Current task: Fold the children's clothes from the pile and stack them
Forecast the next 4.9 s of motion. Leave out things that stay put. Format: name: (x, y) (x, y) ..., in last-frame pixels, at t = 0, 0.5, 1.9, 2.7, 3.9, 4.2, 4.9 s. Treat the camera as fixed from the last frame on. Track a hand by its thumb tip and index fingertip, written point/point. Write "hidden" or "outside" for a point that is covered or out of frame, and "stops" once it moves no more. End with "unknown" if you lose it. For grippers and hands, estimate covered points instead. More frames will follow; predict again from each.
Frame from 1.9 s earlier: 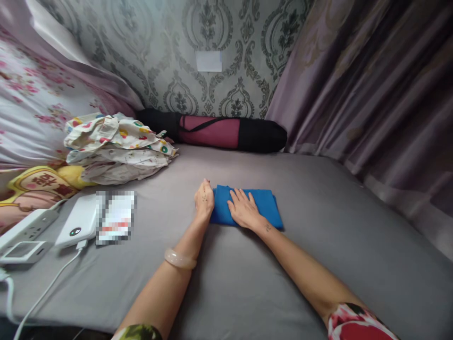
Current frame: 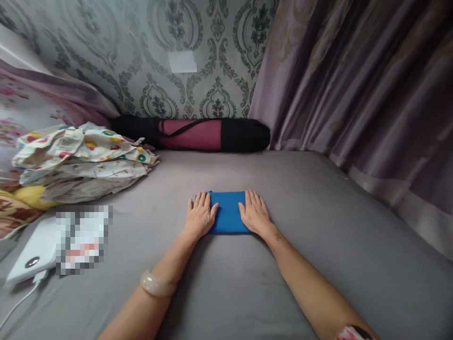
folded blue garment: (229, 212) (231, 213) (238, 171) (231, 199) stops
left hand: (216, 205)/(210, 194) (209, 197)/(210, 193) (207, 166)/(210, 162) (210, 209)/(214, 208) (219, 198)/(217, 189) (213, 194)/(214, 187) (186, 190)/(190, 179)
right hand: (241, 203)/(247, 191) (245, 195)/(245, 194) (269, 175)/(262, 171) (252, 206)/(250, 210) (222, 195)/(224, 184) (219, 193)/(223, 183) (207, 192)/(212, 182)

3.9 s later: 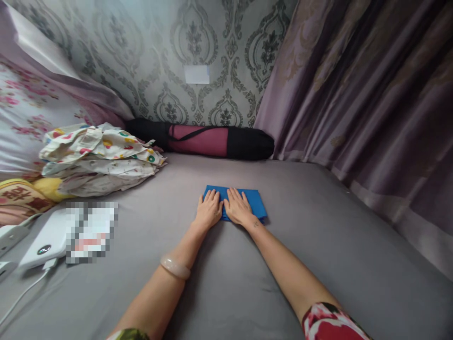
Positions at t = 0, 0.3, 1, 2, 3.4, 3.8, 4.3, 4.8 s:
left hand: (222, 202)/(220, 193) (217, 197)/(218, 191) (192, 191)/(195, 182) (226, 197)/(225, 187) (225, 199)/(223, 189) (222, 198)/(217, 189) (220, 196)/(214, 187) (231, 206)/(226, 195)
right hand: (226, 199)/(228, 189) (223, 197)/(226, 188) (211, 195)/(216, 186) (233, 200)/(232, 189) (239, 197)/(241, 188) (244, 197)/(248, 189) (245, 197)/(250, 188) (234, 204)/(235, 193)

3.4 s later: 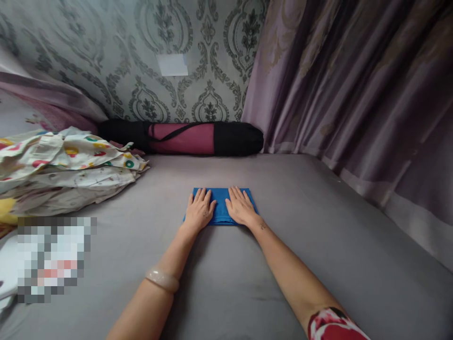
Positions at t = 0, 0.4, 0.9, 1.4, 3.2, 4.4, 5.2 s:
folded blue garment: (222, 206) (222, 206) (222, 206) (222, 206) (223, 206) (378, 231) (373, 230)
left hand: (214, 201)/(211, 191) (211, 201)/(205, 191) (208, 199)/(202, 190) (220, 208)/(215, 196) unknown
right hand: (228, 199)/(231, 187) (234, 197)/(238, 187) (235, 197)/(240, 186) (224, 206)/(224, 194) (246, 201)/(248, 197) (404, 232)/(388, 219) (403, 234)/(385, 221)

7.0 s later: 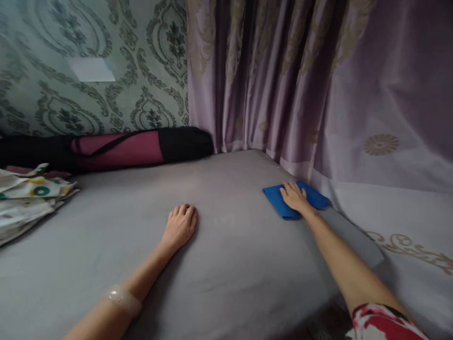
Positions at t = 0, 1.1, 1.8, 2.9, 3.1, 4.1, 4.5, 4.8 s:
white shirt with colorful letters: (30, 186) (30, 186) (30, 186) outside outside (74, 213) (58, 221) (92, 225)
left hand: (196, 214)/(196, 210) (195, 213)/(194, 212) (133, 205)/(135, 207) outside unknown
right hand: (282, 189)/(283, 183) (255, 188)/(255, 185) (167, 220)/(171, 209) (166, 220)/(170, 209) (166, 220)/(170, 209) (155, 181)/(163, 182) (169, 172)/(168, 178) (188, 168)/(183, 177)

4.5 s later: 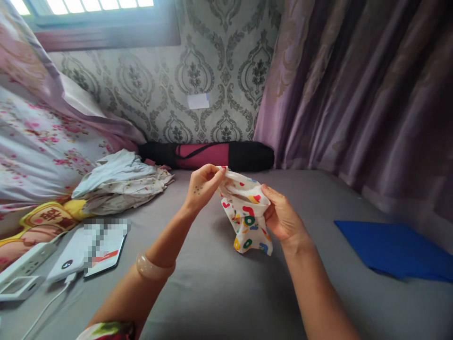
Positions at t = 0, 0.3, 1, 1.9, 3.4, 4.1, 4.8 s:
white shirt with colorful letters: (246, 208) (253, 219) (241, 219) (246, 210) (238, 193) (229, 196) (229, 199)
left hand: (227, 170)/(225, 177) (231, 194)/(233, 182) (217, 191)/(217, 198) (220, 191)/(223, 195) (181, 158)/(184, 154) (185, 156)/(186, 150) (189, 162)/(190, 160)
right hand: (260, 184)/(255, 188) (272, 183)/(265, 189) (254, 193)/(255, 196) (266, 183)/(265, 185) (276, 165)/(271, 157) (266, 158)/(274, 153) (270, 163)/(263, 162)

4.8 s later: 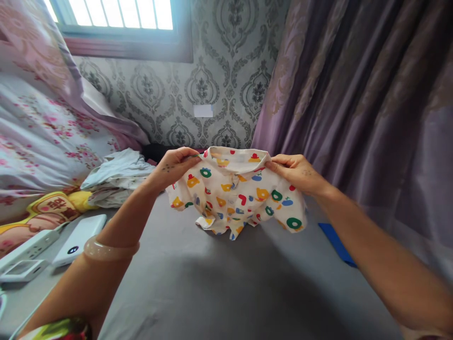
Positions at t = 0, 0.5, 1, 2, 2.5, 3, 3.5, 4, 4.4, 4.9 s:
white shirt with colorful letters: (234, 191) (229, 183) (235, 178) (235, 222) (229, 247) (230, 238) stops
left hand: (202, 160)/(202, 159) (192, 137)/(196, 135) (204, 133)/(206, 134) (185, 123)/(186, 127) (210, 191)/(210, 192) (211, 191)/(213, 191) (200, 188)/(194, 195) unknown
right hand: (267, 164)/(261, 164) (275, 144)/(270, 139) (272, 136)/(269, 135) (282, 138)/(276, 141) (250, 196)/(251, 200) (247, 194)/(249, 196) (258, 190)/(260, 201) (272, 201)/(274, 202) (275, 201)/(274, 202) (267, 193)/(266, 196)

